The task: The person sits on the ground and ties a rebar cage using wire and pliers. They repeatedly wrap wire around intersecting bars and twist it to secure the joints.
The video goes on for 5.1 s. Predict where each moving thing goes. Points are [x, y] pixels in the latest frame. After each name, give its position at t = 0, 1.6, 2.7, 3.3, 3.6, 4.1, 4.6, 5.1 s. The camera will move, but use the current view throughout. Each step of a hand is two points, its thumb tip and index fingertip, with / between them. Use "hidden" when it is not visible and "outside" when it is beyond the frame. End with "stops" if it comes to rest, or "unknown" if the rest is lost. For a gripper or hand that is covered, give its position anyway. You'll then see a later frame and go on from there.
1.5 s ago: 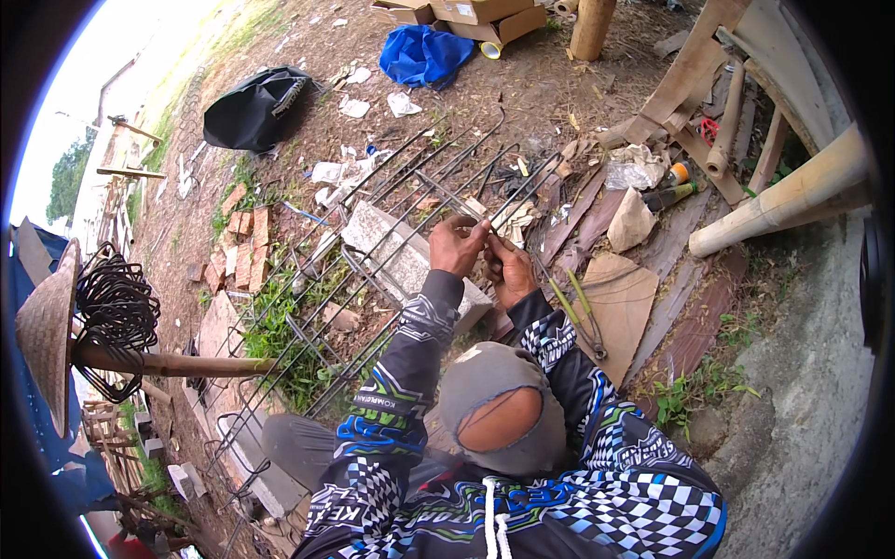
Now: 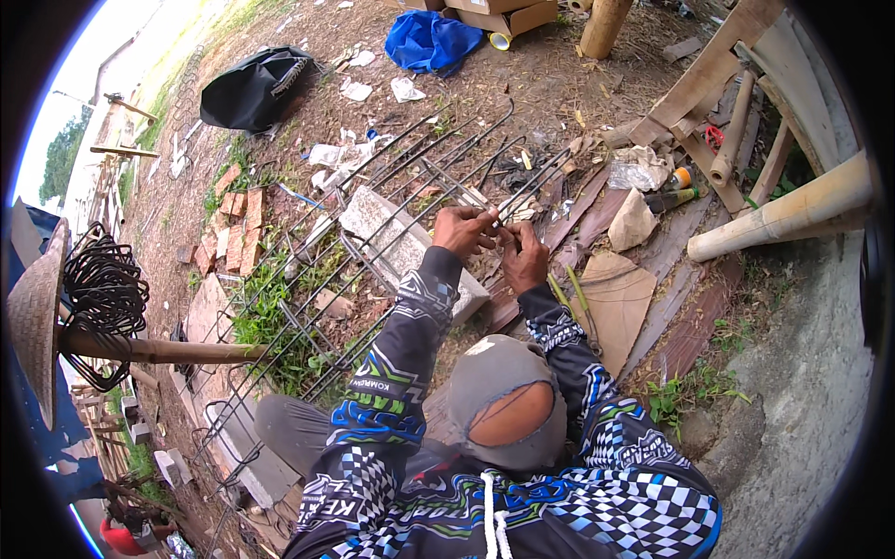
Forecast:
green-handled pliers: [579, 313] [579, 313] [579, 313] [579, 313] [579, 313] [579, 313] [583, 314] [604, 326]
short piece of thin tie wire: [501, 226] [508, 215] [516, 213] [520, 206] [508, 213] [521, 217] hidden hidden
left hand: [497, 210]/[493, 220] [502, 215]/[493, 226] [512, 213]/[503, 216] [527, 215]/[511, 215] [513, 214]/[504, 215] stops
right hand: [501, 230]/[508, 232] [518, 229]/[510, 210] [514, 208]/[529, 209] [517, 198]/[532, 215] [518, 218]/[526, 214] [528, 221]/[549, 239] [588, 344]/[608, 329] [623, 322]/[629, 308]

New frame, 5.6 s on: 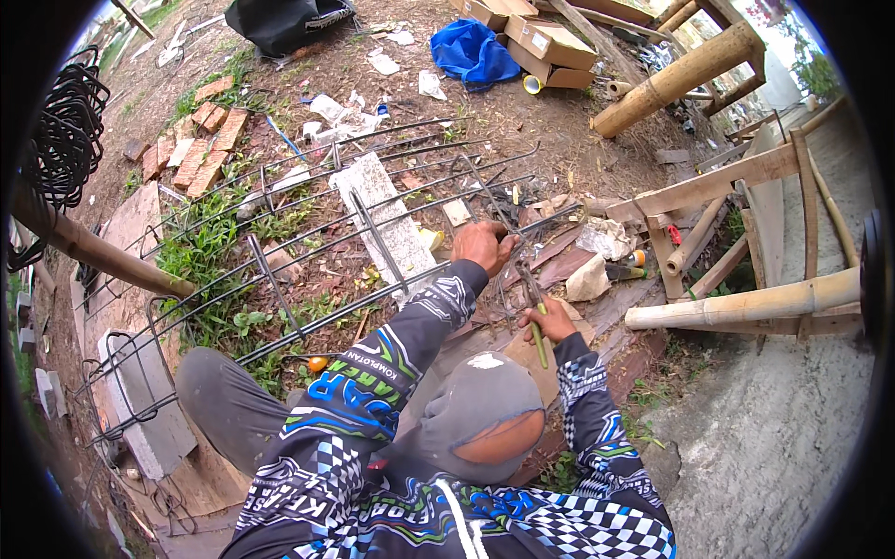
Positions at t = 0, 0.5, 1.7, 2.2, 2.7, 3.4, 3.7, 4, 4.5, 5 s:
green-handled pliers: [534, 300] [555, 228] [560, 230] [557, 249] [552, 260] [552, 259] [542, 296] [551, 287] [562, 278] [566, 274]
right hand: [526, 311]/[524, 305] [581, 251]/[538, 221] [574, 232]/[583, 231] [559, 257]/[575, 250] [558, 281]/[570, 258] [561, 269]/[572, 261] [546, 283]/[542, 297] [544, 296]/[558, 290] [556, 286]/[566, 293] [570, 276]/[580, 291]

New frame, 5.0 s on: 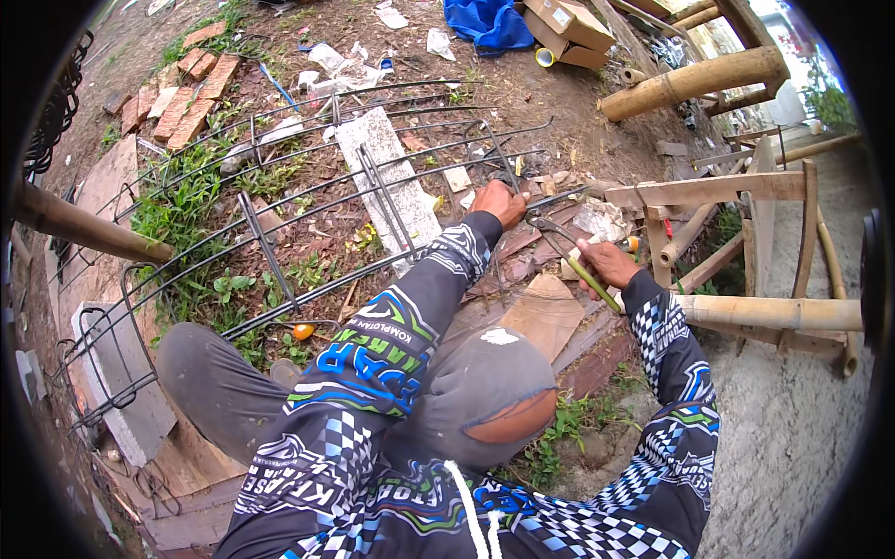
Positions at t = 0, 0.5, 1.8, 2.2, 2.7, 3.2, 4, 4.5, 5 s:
green-handled pliers: [571, 253] [556, 267] [572, 252] [576, 235] [562, 245] [565, 256] [556, 244] [530, 283] [512, 282]
left hand: [526, 195]/[510, 208] [525, 195]/[510, 208] [526, 195]/[511, 207] [525, 196]/[510, 208] [517, 194]/[504, 206] [526, 196]/[513, 209] [521, 194]/[504, 206] [507, 215]/[501, 213] [549, 223]/[542, 218]
right hand: [573, 255]/[581, 271] [549, 278]/[556, 282] [573, 250]/[582, 274] [586, 256]/[593, 219] [564, 270]/[583, 243] [559, 273]/[572, 268] [556, 270]/[572, 234] [521, 274]/[505, 266] [511, 287]/[507, 257]

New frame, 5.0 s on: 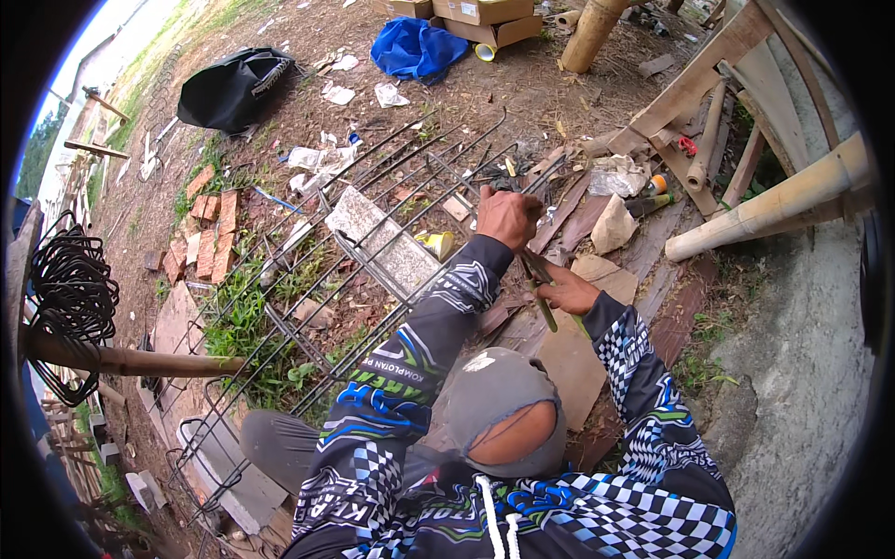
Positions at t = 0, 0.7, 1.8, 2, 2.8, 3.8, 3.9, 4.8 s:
green-handled pliers: [538, 284] [551, 271] [561, 258] [567, 259] [566, 300] [517, 332] [517, 332] hidden
long piece of thin tie wire: hidden hidden hidden hidden hidden [525, 289] [521, 286] [444, 245]
left hand: [540, 213]/[533, 211] [504, 234]/[496, 230] [540, 213]/[552, 233] [545, 214]/[552, 238] [508, 233]/[530, 249] [498, 336]/[490, 338] [509, 310]/[505, 311] [144, 74]/[165, 76]
right hand: [535, 290]/[523, 263] [546, 272]/[534, 259] [560, 293]/[573, 294] [564, 284]/[583, 297] [562, 312]/[554, 311] [522, 293]/[528, 290] [521, 289]/[525, 287] [521, 311]/[425, 230]

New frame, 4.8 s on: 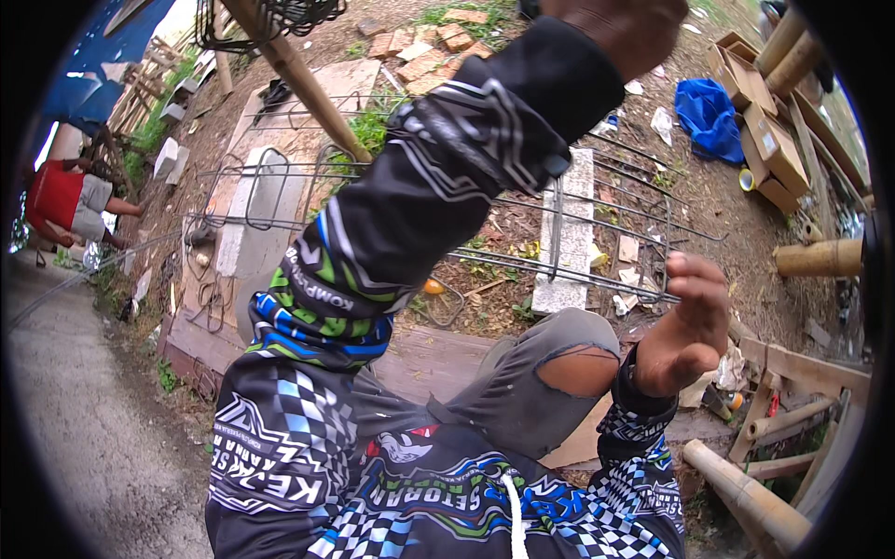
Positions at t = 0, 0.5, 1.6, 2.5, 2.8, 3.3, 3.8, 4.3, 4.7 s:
long piece of thin tie wire: [633, 273] [647, 174] [417, 76] [371, 134] [361, 142] [283, 155] [300, 184] [315, 135] [343, 128]
left hand: outside [584, 239]/[584, 228] [373, 78]/[370, 37] [347, 64]/[370, 55] [336, 59]/[355, 51] [253, 59]/[263, 53] [277, 87]/[283, 86] [246, 93]/[249, 94] [265, 89]/[274, 86]
right hand: [701, 380]/[690, 271] [745, 67]/[715, 67] [434, 75]/[463, 76] [388, 163]/[386, 183] [365, 191]/[370, 199] [332, 276]/[334, 285] [311, 297]/[322, 301] [368, 212]/[384, 213] [472, 198]/[477, 194]

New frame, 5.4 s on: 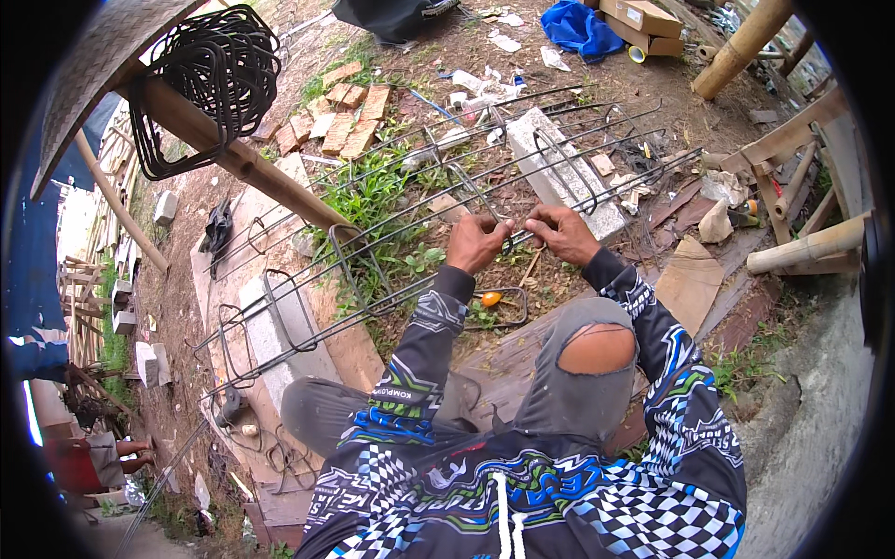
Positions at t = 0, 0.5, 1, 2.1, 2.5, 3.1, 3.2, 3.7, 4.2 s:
long piece of thin tie wire: [515, 229] [499, 248] [492, 236] [489, 241] [487, 240] [498, 240] [492, 242] [497, 239] [501, 239]
left hand: [498, 221]/[484, 231] [493, 229]/[469, 242] [489, 227]/[478, 246] [489, 230]/[488, 245] stops
right hand: [520, 225]/[520, 228] [502, 263]/[502, 268] [494, 246]/[496, 268] [492, 248]/[497, 249] [494, 247]/[501, 249] [493, 251]/[501, 247] [493, 250]/[501, 248] [495, 251]/[504, 249] [508, 252]/[508, 250]

